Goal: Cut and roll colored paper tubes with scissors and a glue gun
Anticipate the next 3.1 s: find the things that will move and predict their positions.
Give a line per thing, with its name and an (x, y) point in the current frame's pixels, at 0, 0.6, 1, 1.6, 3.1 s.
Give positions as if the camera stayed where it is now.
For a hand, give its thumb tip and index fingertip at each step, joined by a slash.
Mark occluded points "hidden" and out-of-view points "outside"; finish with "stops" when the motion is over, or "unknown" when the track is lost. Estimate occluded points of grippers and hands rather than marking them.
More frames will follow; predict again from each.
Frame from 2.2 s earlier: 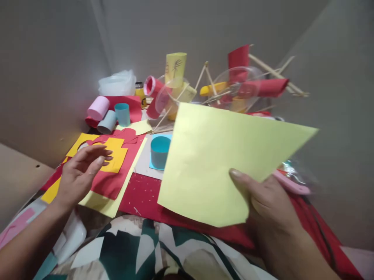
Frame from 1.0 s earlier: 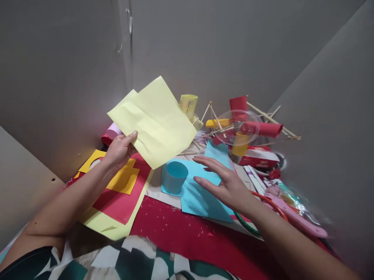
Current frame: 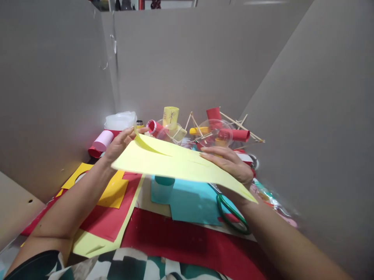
pale yellow paper sheet: (178, 162) (181, 175) (182, 178) (169, 159) (171, 169)
left hand: (137, 126)/(147, 130) (132, 140)/(144, 127) (147, 145)/(147, 137) (139, 130)/(134, 132) (147, 143)/(146, 142)
right hand: (204, 165)/(199, 155) (207, 168)/(204, 156) (209, 170)/(204, 158) (227, 154)/(233, 131) (205, 131)/(190, 141)

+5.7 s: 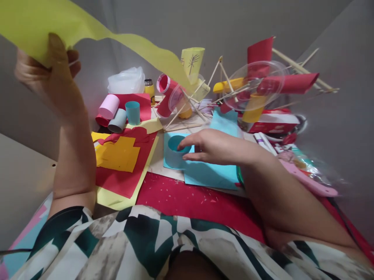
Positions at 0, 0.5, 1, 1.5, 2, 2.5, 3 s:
pale yellow paper sheet: (88, 30) (69, 27) (38, 24) (152, 81) (215, 160) (204, 174) (203, 176)
blue paper tube: (178, 151) (160, 139) (144, 128) (149, 125) stops

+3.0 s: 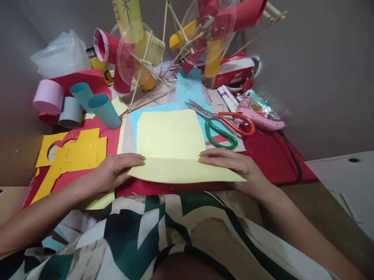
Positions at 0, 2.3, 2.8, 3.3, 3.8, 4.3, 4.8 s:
pale yellow paper sheet: (172, 149) (188, 98) (163, 129) (164, 134) (165, 141) (162, 135) (168, 132)
left hand: (134, 170)/(146, 166) (134, 134)/(113, 86) (126, 150)/(137, 148) (132, 156)/(143, 149) (129, 160)/(143, 156) (133, 150)/(131, 163) (108, 141)/(109, 150)
right hand: (211, 168)/(199, 162) (207, 122)/(208, 124) (192, 149)/(186, 145) (198, 155)/(191, 153) (199, 157)/(188, 156) (194, 152)/(193, 155) (196, 159)/(201, 165)

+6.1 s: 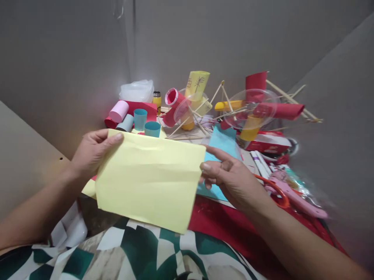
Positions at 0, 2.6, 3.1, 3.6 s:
pale yellow paper sheet: (149, 179) (103, 156) (113, 153) (113, 153)
blue paper tube: (153, 130) (153, 130) (153, 130) (162, 126)
left hand: (128, 136)/(127, 140) (131, 171)/(130, 154) (158, 138)/(139, 111) (171, 124)/(152, 95)

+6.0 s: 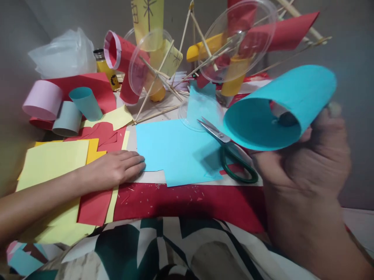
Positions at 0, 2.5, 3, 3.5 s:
blue paper tube: (280, 107) hidden (162, 134) (160, 137)
blue paper sheet: (178, 152) (173, 164) (176, 168) (174, 170)
left hand: (137, 171)/(144, 166) (137, 140)/(139, 138) (138, 139)/(143, 136) (139, 138)/(144, 133)

